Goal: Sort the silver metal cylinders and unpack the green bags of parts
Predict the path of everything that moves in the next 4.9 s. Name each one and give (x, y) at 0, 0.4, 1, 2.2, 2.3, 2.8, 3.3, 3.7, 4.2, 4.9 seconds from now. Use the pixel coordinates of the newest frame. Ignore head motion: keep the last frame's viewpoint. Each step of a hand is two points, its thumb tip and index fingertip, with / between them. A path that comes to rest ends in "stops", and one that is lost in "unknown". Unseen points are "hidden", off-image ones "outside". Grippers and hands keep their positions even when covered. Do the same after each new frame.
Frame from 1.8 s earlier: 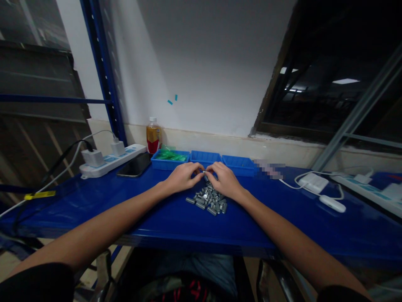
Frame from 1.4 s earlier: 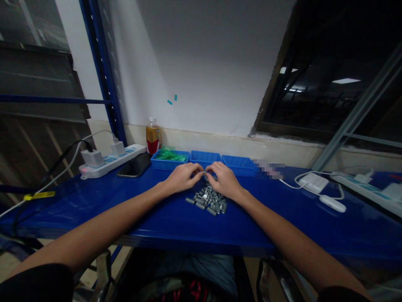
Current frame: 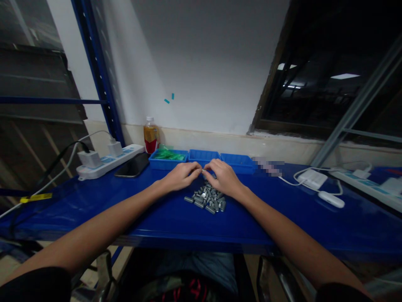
small silver metal cylinder: (202, 169) (203, 171) (202, 169) (216, 158) (224, 154) (241, 156) hidden hidden hidden hidden
left hand: (201, 172)/(201, 174) (202, 176)/(202, 173) (201, 172)/(202, 171) (206, 192)/(201, 190) (205, 193)/(201, 191) (202, 193)/(202, 192) (199, 187)/(201, 186) (197, 178)/(200, 176) (200, 175)/(201, 173) (199, 175)/(201, 175)
right hand: (204, 173)/(205, 173) (204, 172)/(206, 175) (205, 173)/(204, 173) (218, 160)/(216, 161) (226, 156)/(224, 156) (241, 156)/(241, 158) (238, 156)/(238, 155) (205, 175)/(204, 172) (204, 176)/(204, 175) (203, 175)/(204, 176)

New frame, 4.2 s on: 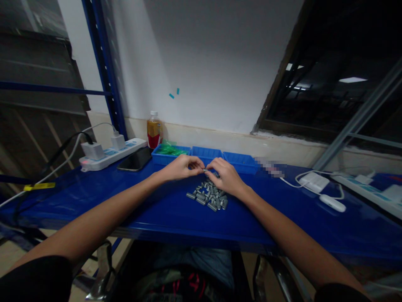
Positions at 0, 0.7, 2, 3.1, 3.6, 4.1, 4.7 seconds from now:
left hand: (203, 172)/(204, 171) (202, 171)/(203, 172) (202, 174)/(203, 172) (202, 171)/(202, 173) (201, 173)/(201, 175) (196, 181)/(200, 181) (200, 182)/(200, 180)
right hand: (207, 173)/(206, 172) (206, 172)/(207, 173) (205, 170)/(206, 176) (206, 175)/(205, 174) (207, 175)/(205, 177) (207, 181)/(206, 183) (204, 183)/(202, 183)

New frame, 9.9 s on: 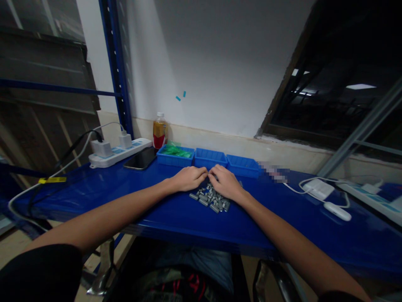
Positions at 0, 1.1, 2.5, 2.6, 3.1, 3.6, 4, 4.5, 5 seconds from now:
small silver metal cylinder: (208, 173) (207, 173) (207, 173) (208, 173) (209, 173) (220, 166) (229, 161) (237, 162) hidden
left hand: (207, 175)/(205, 178) (206, 176)/(206, 175) (206, 176)/(206, 174) (206, 175)/(206, 174) (208, 176)/(204, 178) (209, 183)/(206, 184) (208, 186)/(207, 185) (207, 183)/(208, 184) (206, 182)/(208, 184)
right hand: (210, 175)/(211, 178) (210, 176)/(209, 175) (210, 175)/(210, 176) (210, 176)/(210, 174) (210, 175)/(210, 175) (212, 171)/(212, 174) (229, 162)/(229, 164) (237, 163)/(236, 165) (233, 164)/(233, 166)

